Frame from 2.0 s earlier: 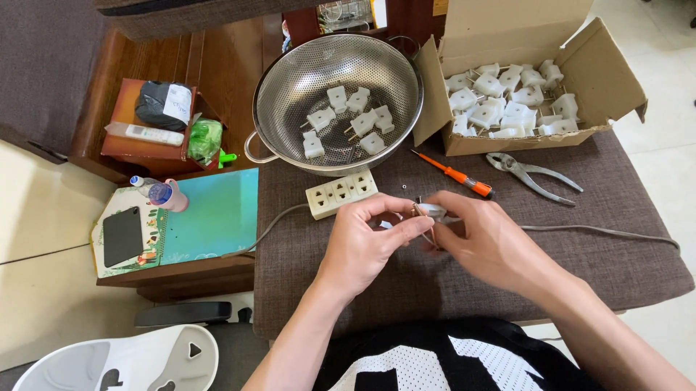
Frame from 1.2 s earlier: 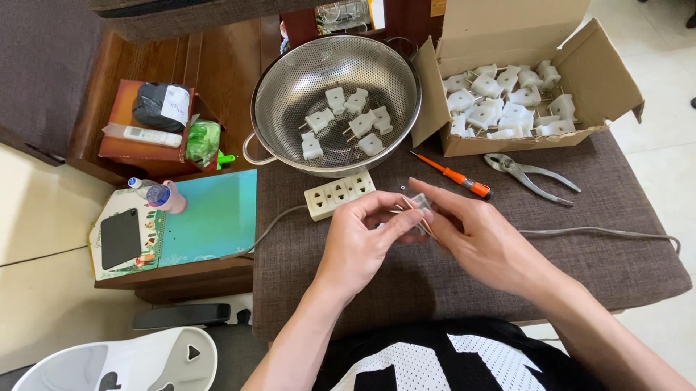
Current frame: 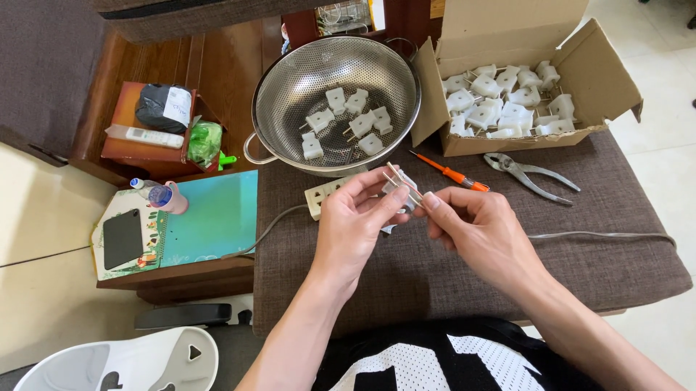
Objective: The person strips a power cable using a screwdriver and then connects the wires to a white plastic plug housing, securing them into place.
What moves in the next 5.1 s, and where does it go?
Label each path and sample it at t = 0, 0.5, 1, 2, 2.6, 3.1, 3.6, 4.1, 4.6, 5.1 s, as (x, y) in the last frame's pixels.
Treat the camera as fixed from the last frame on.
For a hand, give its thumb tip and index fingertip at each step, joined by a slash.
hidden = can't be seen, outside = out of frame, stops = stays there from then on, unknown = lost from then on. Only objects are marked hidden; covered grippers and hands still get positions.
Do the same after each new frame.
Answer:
white plug housing half with metal prongs: (401, 188) (403, 198) (409, 216) (416, 218) (417, 219) (426, 216) stops
left hand: (411, 191)/(397, 168) (402, 185)/(398, 176) (412, 200)/(407, 191) (421, 198)/(414, 197) (419, 196)/(415, 190) (420, 206)/(413, 198) (420, 204)/(417, 196) (419, 200)/(416, 192) (412, 207)/(412, 183) (417, 207)/(426, 181)
right hand: (426, 195)/(423, 228) (420, 206)/(415, 232) (416, 212)/(410, 201) (424, 209)/(416, 194) (417, 209)/(410, 194) (432, 197)/(424, 194) (430, 194)/(422, 192) (430, 198)/(424, 194) (427, 203)/(414, 207) (431, 200)/(415, 205)

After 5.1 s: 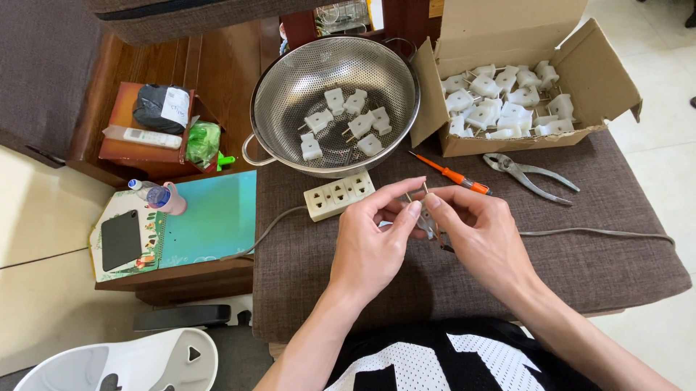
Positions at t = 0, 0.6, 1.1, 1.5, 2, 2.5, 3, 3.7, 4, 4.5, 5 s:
white plug housing half with metal prongs: (425, 219) (422, 221) (422, 223) (422, 223) (420, 224) (419, 224) (418, 224) (414, 227) (414, 227) (412, 207) (405, 209)
left hand: (417, 207)/(426, 181) (416, 210)/(419, 188) (419, 211)/(415, 197) (417, 209)/(412, 202) (414, 208)/(410, 203) (409, 204)/(404, 209) (412, 202)/(405, 207) (415, 197)/(418, 213) (409, 199)/(411, 216) (409, 193)/(410, 204) (400, 191)/(405, 202)
right hand: (430, 199)/(415, 205) (428, 202)/(412, 204) (429, 208)/(412, 203) (428, 210)/(414, 205) (425, 213)/(408, 206) (421, 209)/(407, 206) (421, 212)/(406, 206) (420, 213)/(409, 199) (419, 211)/(408, 198) (411, 222)/(405, 217) (419, 212)/(406, 213)

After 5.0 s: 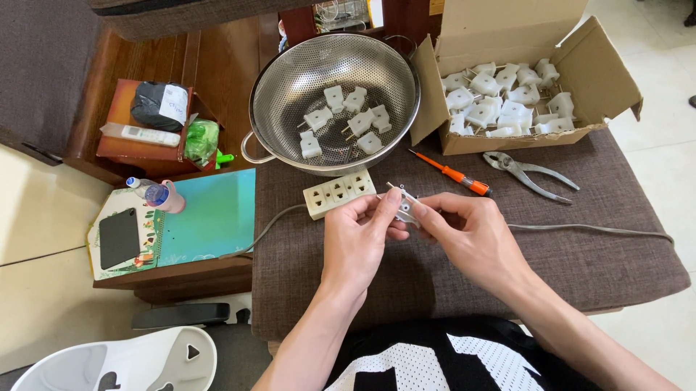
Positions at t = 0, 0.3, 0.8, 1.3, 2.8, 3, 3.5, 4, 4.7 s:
white plug housing half with metal prongs: (405, 207) (398, 212) (392, 255) (387, 234) (389, 223) (389, 224) (390, 226) (389, 224) (395, 215)
white plug cover half: hidden hidden (392, 218) (430, 208) (393, 219) (392, 220) (392, 224) (390, 221) (397, 212)
grey power cable: (549, 227) (545, 230) (546, 250) (544, 240) (537, 236) (537, 235) (538, 235) (538, 235) (540, 241)
left hand: (400, 189)/(404, 201) (394, 193)/(399, 204) (385, 243)/(393, 249) (380, 217)/(385, 221) (377, 204)/(386, 220) (377, 205)/(386, 219) (377, 206)/(386, 225) (381, 203)/(390, 221) (399, 211)/(399, 205)
right hand: (418, 211)/(405, 212) (418, 197)/(406, 222) (402, 249)/(379, 235) (441, 208)/(427, 191) (392, 232)/(389, 204) (392, 232)/(389, 205) (391, 236)/(388, 211) (391, 234)/(388, 208) (404, 222)/(396, 227)

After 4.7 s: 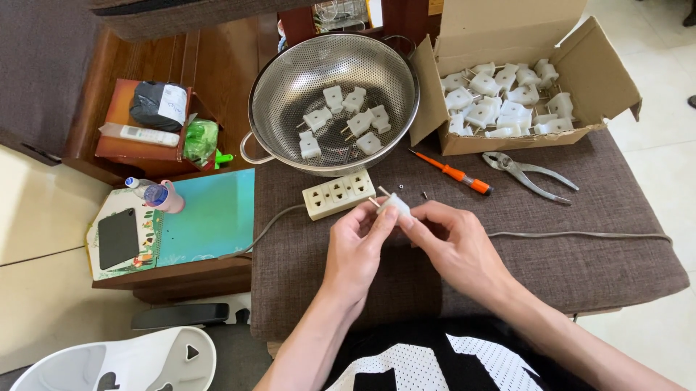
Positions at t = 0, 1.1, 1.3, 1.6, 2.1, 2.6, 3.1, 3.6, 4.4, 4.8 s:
white plug housing half with metal prongs: (394, 211) (367, 205) (401, 230) (401, 228) (357, 204) (372, 210) stops
white plug cover half: (396, 207) (367, 202) (401, 228) (401, 226) (357, 203) (372, 209) stops
grey power cable: (538, 236) (528, 213) (541, 241) (540, 240) (534, 225) (523, 221) (524, 224) stops
small metal nut: (400, 186) (400, 186) (400, 186) (400, 186) (400, 186) (401, 186) (406, 201) hidden hidden hidden
left hand: (397, 207)/(398, 201) (377, 205)/(384, 219) (411, 239)/(416, 233) (416, 238)/(418, 226) (364, 211)/(363, 207) (380, 219)/(376, 213) stops
right hand: (403, 218)/(395, 223) (416, 228)/(412, 208) (409, 229)/(404, 219) (411, 224)/(405, 218) (449, 207)/(445, 193) (411, 202)/(404, 185) (411, 205)/(411, 202) stops

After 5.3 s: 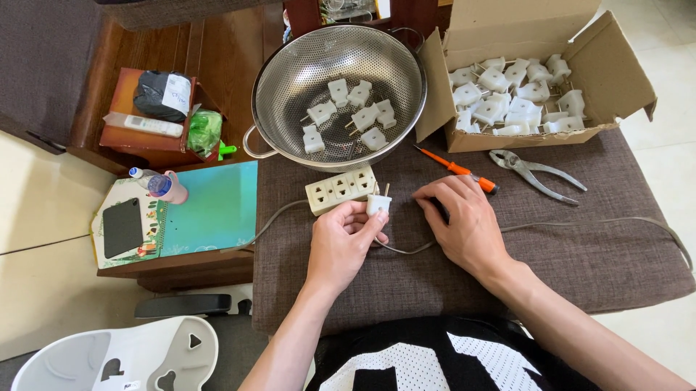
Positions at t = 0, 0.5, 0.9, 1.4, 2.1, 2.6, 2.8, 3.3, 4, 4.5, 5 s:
right hand: (421, 201)/(417, 196) (420, 201)/(415, 197) (423, 198)/(416, 194) (427, 199)/(418, 192) (426, 196)/(418, 188) (427, 196)/(419, 188) (427, 196)/(419, 188) (425, 196)/(425, 193) (426, 197)/(428, 194) (423, 201)/(429, 200) (436, 195)/(430, 182)

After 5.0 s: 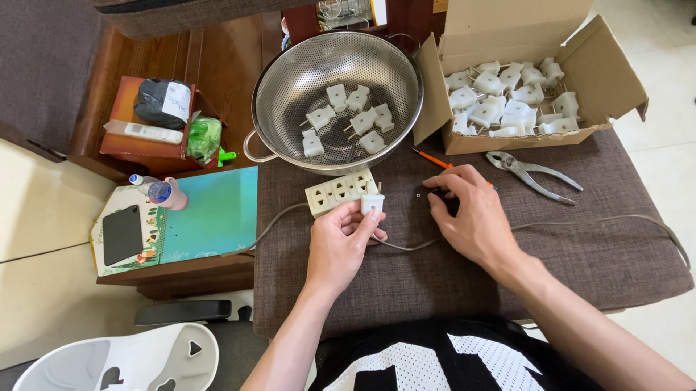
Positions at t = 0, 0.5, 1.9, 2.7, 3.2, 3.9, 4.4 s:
white plug housing half with metal prongs: (372, 204) (370, 202) (387, 212) (391, 215) (392, 213) (385, 216) (372, 200)
white plug cover half: (372, 203) (370, 201) (389, 212) (393, 215) (394, 213) (386, 216) (372, 198)
left hand: (378, 212)/(375, 205) (377, 211)/(373, 202) (391, 229)/(387, 206) (391, 227)/(392, 206) (394, 225)/(387, 207) (387, 226)/(382, 216) (376, 207)/(374, 200)
right hand: (434, 197)/(428, 185) (433, 203)/(429, 185) (397, 219)/(400, 214) (396, 218)/(397, 200) (400, 212)/(398, 186) (390, 208)/(390, 191) (443, 207)/(440, 194)

